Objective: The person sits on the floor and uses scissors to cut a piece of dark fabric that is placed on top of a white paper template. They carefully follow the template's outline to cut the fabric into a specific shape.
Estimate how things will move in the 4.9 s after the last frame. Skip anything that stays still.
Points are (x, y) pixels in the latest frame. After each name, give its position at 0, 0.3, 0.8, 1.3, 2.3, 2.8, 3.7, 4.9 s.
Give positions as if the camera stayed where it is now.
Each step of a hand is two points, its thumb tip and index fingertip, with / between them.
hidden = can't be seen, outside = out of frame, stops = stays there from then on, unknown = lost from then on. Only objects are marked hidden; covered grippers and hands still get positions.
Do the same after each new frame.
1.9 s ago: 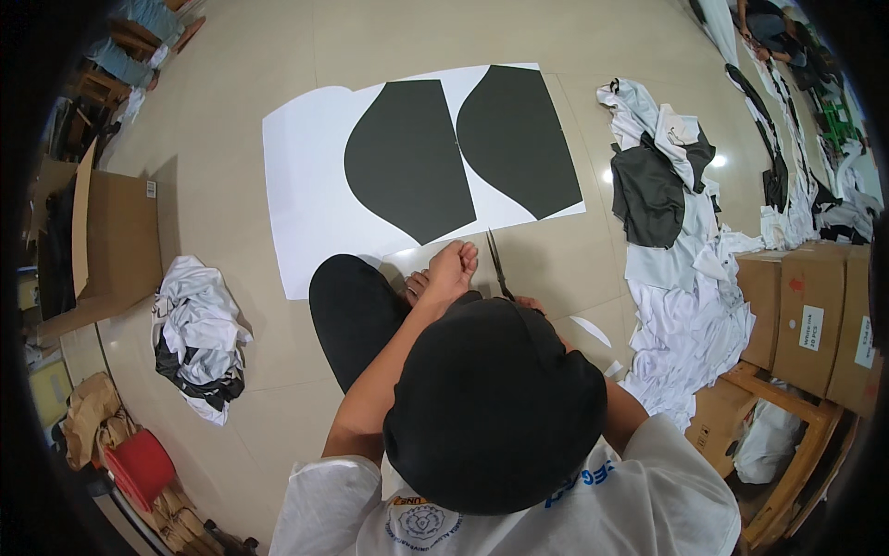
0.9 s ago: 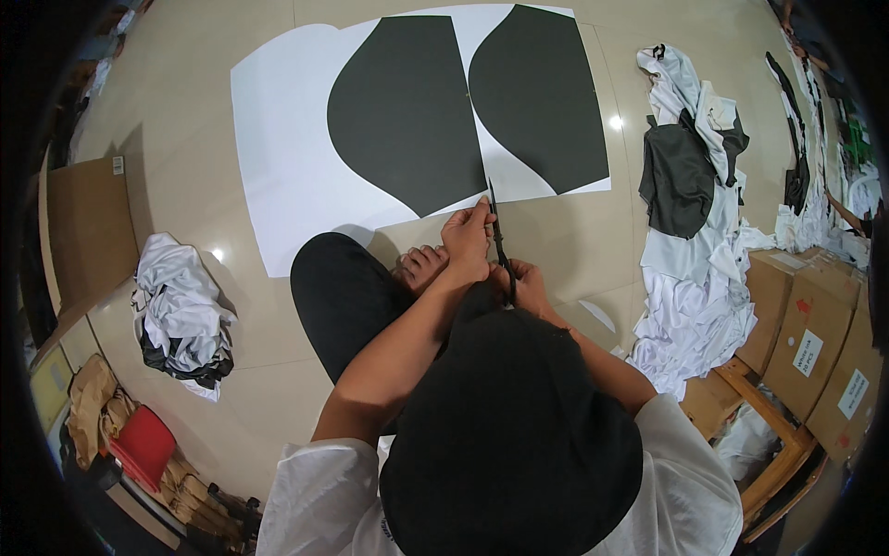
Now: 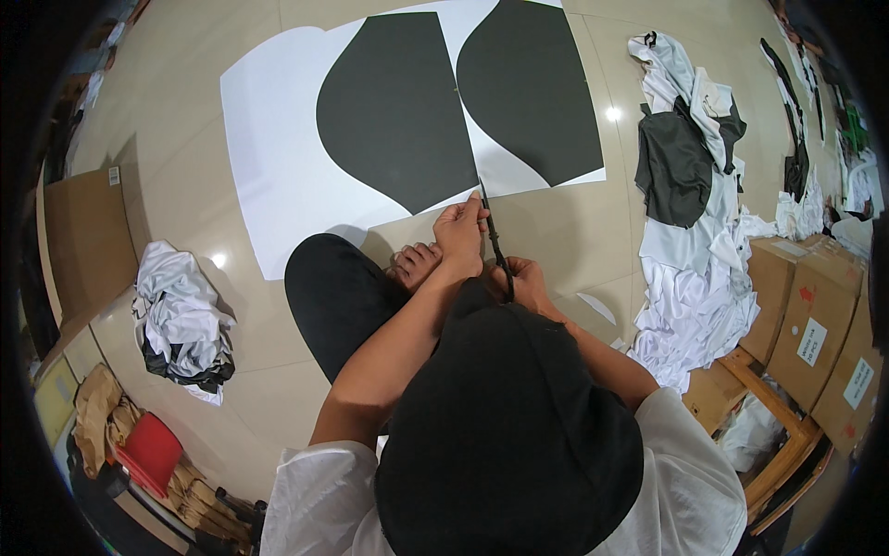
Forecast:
black scissors: (495, 240) (494, 238) (494, 231) (493, 226) (493, 226) (489, 208) (490, 209) (487, 190)
right hand: (491, 269)/(494, 280) (492, 271)/(496, 282) (492, 261)/(495, 275) (491, 256)/(494, 268) (492, 261)/(495, 272) (487, 237)/(489, 250) (486, 241)/(490, 253) (481, 218)/(484, 228)

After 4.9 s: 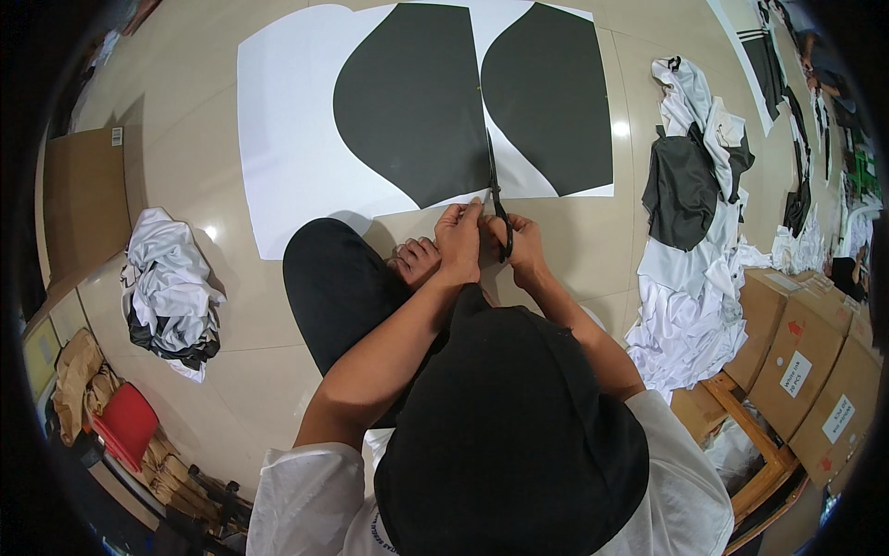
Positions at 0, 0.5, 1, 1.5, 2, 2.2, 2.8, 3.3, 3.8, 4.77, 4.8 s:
black scissors: (496, 192) (495, 193) (495, 188) (495, 180) (494, 180) (495, 172) (492, 163) (491, 154) (491, 146) stops
right hand: (487, 219)/(489, 229) (488, 223)/(486, 231) (488, 218)/(490, 233) (486, 205)/(490, 216) (485, 206)/(488, 218) (485, 197)/(490, 210) (485, 189)/(489, 203) (484, 180)/(489, 193) (484, 170)/(488, 184) stops

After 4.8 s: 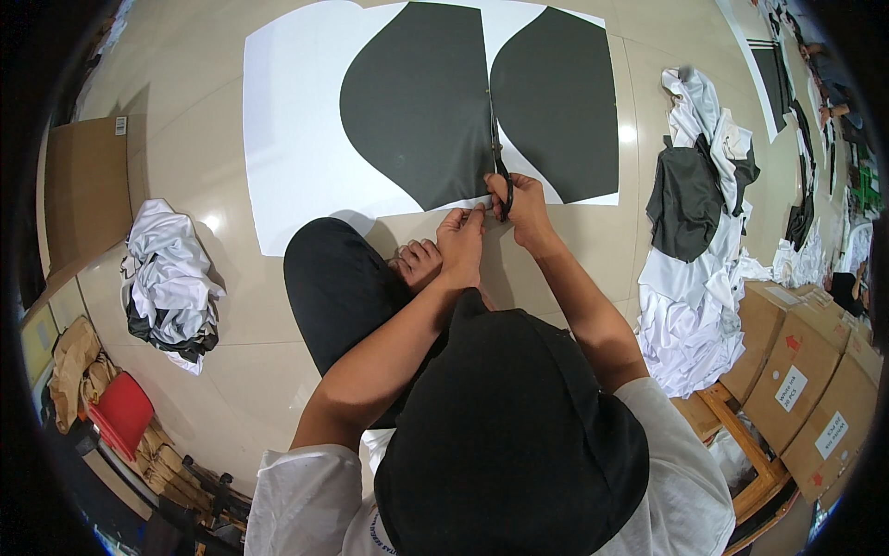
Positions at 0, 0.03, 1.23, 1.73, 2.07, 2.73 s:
black scissors: (497, 150) (497, 150) (496, 135) (497, 138) (497, 126) (496, 120)
right hand: (488, 177)/(492, 188) (489, 178)/(492, 188) (486, 158)/(491, 172) (486, 160)/(491, 174) (486, 148)/(493, 164) (486, 143)/(491, 156)

